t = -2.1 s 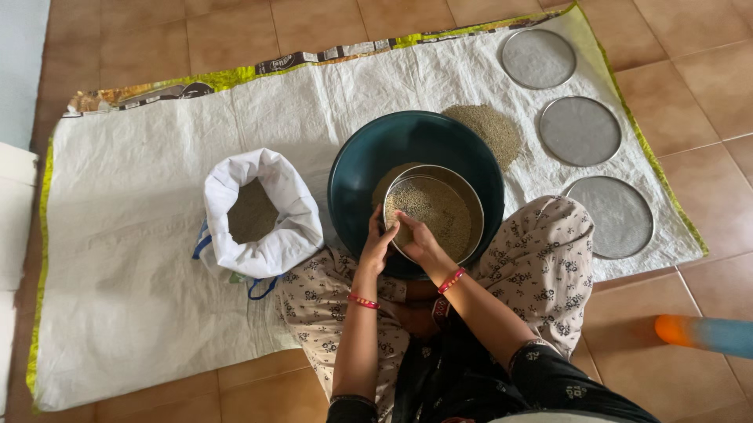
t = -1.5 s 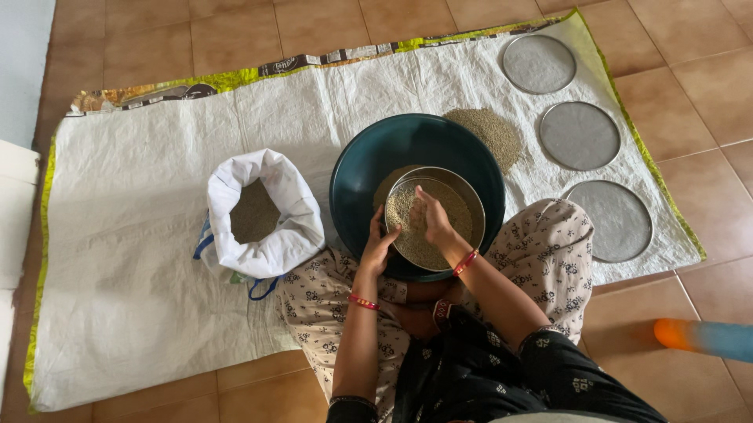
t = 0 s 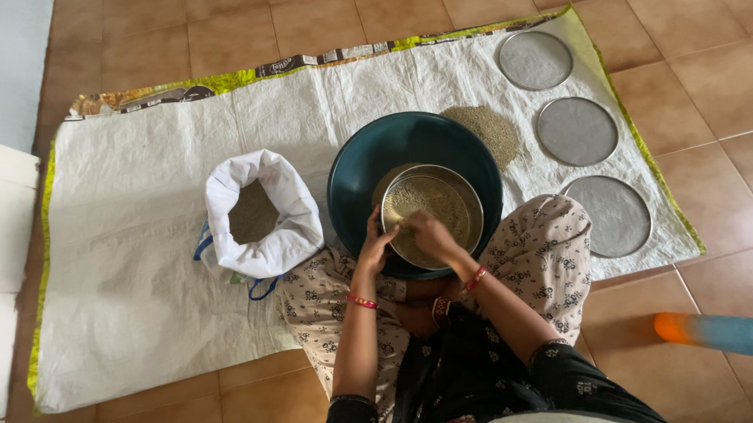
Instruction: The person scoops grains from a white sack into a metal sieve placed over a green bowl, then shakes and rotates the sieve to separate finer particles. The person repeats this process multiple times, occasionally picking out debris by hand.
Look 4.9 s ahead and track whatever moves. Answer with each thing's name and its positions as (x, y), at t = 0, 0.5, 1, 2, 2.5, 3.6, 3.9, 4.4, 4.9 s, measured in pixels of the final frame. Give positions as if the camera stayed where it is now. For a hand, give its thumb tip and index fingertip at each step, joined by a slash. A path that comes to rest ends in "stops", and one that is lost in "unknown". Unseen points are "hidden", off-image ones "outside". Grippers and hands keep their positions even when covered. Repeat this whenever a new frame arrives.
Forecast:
round metal sieve: (432, 215) (432, 216) (429, 215) (423, 221) (395, 201) (397, 189) (404, 187) (393, 186) (392, 191)
left hand: (400, 228)/(378, 206) (400, 228)/(381, 204) (395, 225)/(377, 206) (389, 231)/(373, 208) (343, 207)/(340, 195) (342, 195)/(347, 189) (333, 198)/(345, 189) (324, 193)/(335, 187) (322, 199)/(333, 191)
right hand: (422, 231)/(406, 219) (422, 208)/(414, 193) (431, 264)/(405, 257) (453, 192)/(445, 171) (462, 185)/(445, 171) (472, 160)/(439, 166) (475, 161)/(452, 164) (470, 158)/(442, 163) (473, 164)/(444, 167)

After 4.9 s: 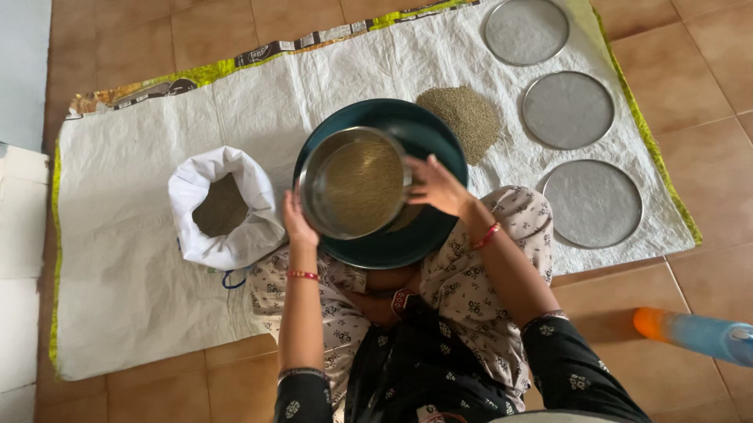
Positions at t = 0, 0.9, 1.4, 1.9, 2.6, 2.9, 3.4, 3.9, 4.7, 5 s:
round metal sieve: (354, 183) (375, 170) (370, 188) (376, 185) (385, 165) (385, 167) (442, 77) (499, 61) (482, 63) (474, 65)
left hand: (285, 195)/(300, 184) (301, 188)/(319, 174) (294, 186)/(313, 169) (313, 220)/(306, 204) (319, 217)/(307, 202) (319, 217)/(306, 202) (317, 227)/(287, 205) stops
right hand: (433, 153)/(410, 155) (446, 145)/(427, 141) (418, 191)/(403, 195) (428, 198)/(412, 193) (433, 188)/(420, 165) (432, 188)/(425, 153) (470, 128)/(481, 99) (497, 111)/(522, 101) (480, 112)/(513, 93) (478, 114)/(512, 89)

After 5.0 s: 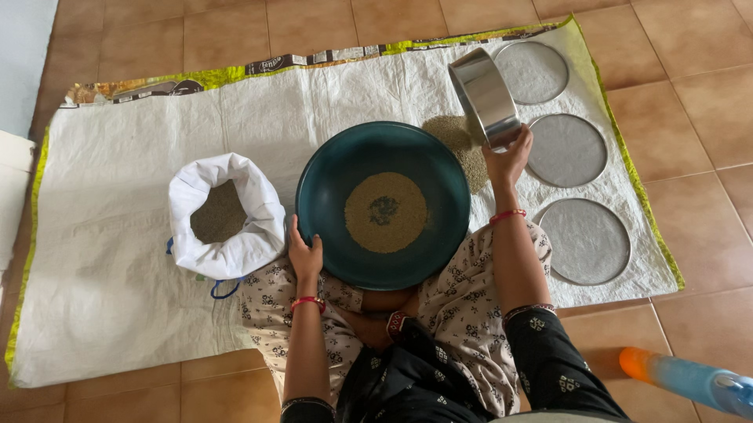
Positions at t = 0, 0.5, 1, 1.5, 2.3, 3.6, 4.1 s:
round metal sieve: (485, 99) (475, 101) (475, 103) (478, 106) (498, 104) (387, 216) (386, 213)
right hand: (485, 145)/(519, 125) (484, 149)/(513, 124) (484, 148)/(512, 127) (487, 152)/(519, 128) (495, 149)/(531, 134) (423, 203)/(423, 208) (423, 201)/(424, 203)

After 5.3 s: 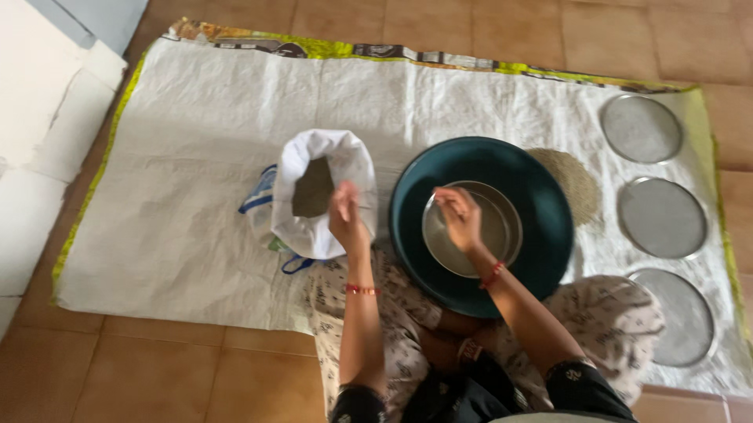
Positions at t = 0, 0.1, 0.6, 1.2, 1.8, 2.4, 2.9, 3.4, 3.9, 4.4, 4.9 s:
left hand: (353, 197)/(348, 187) (329, 192)/(323, 181) (293, 220)/(255, 212) (278, 214)/(278, 214) (267, 214)/(270, 216) (271, 215)/(272, 216) (265, 217)/(268, 220) (263, 222)/(268, 227) (274, 220)/(281, 224) (262, 225)/(271, 232) (297, 212)/(295, 201)
right hand: (441, 203)/(438, 193) (416, 198)/(412, 188) (350, 194)/(352, 173) (342, 190)/(335, 172) (350, 195)/(345, 176) (325, 212)/(315, 203) (335, 235)/(341, 228) (351, 220)/(344, 218) (356, 243)/(349, 248) (300, 236)/(287, 215) (312, 231)/(312, 231)

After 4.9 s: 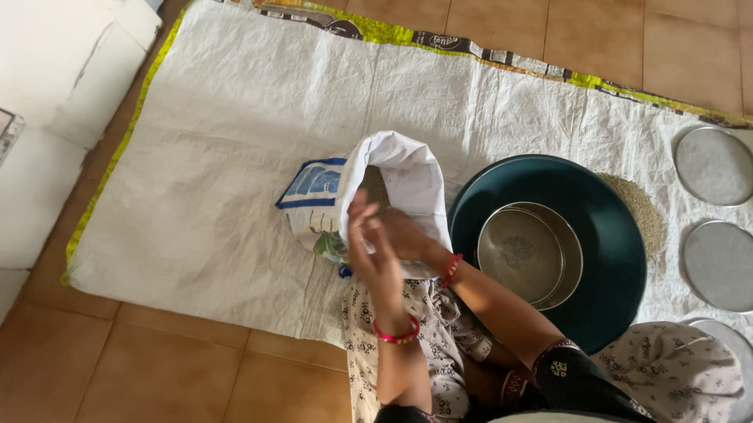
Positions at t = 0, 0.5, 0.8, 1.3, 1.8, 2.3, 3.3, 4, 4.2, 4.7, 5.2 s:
left hand: (377, 224)/(372, 209) (355, 191)/(355, 186) (343, 189)/(344, 190) (347, 198)/(358, 186) (398, 205)/(414, 195) (515, 234)/(529, 231) (385, 197)/(375, 187) (337, 194)/(338, 191) (335, 189)/(340, 185) (341, 204)/(354, 192) (445, 220)/(458, 213)
right hand: (368, 236)/(366, 234) (372, 207)/(369, 196) (361, 175)/(360, 169) (380, 184)/(368, 185) (443, 192)/(432, 191) (568, 239)/(556, 234) (452, 227)/(450, 212) (353, 178)/(352, 172) (358, 174)/(349, 171) (381, 184)/(368, 187) (503, 214)/(490, 216)

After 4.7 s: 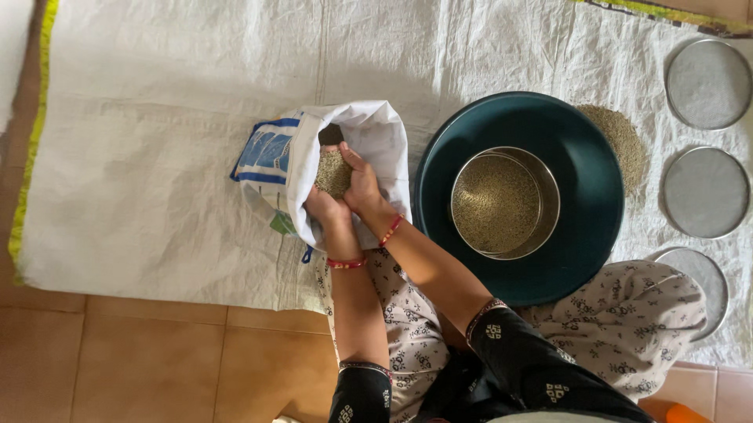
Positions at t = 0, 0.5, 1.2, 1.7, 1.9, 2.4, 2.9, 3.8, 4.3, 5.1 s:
round metal sieve: (505, 203) (505, 203) (505, 203) (498, 206) (497, 206) (492, 195) (510, 195) (510, 179) (488, 196) (489, 198)
white grain sack: (337, 175) (337, 175) (337, 175) (346, 175) (351, 181) (387, 206) stops
left hand: (303, 170)/(316, 156) (413, 181)/(427, 171) (470, 188)/(464, 185) (360, 244)/(364, 212) (363, 234)/(370, 221) (434, 251)/(449, 230) (463, 231)/(446, 200) (466, 243)/(438, 198) (471, 246)/(447, 193) (470, 247)/(432, 196)
right hand: (344, 144)/(330, 149) (473, 170)/(458, 174) (538, 204)/(534, 203) (540, 209)/(541, 199) (540, 211)/(543, 201) (539, 210)/(553, 199) (557, 228)/(572, 199) (545, 222)/(563, 196) (531, 235)/(547, 200) (533, 239)/(548, 203)

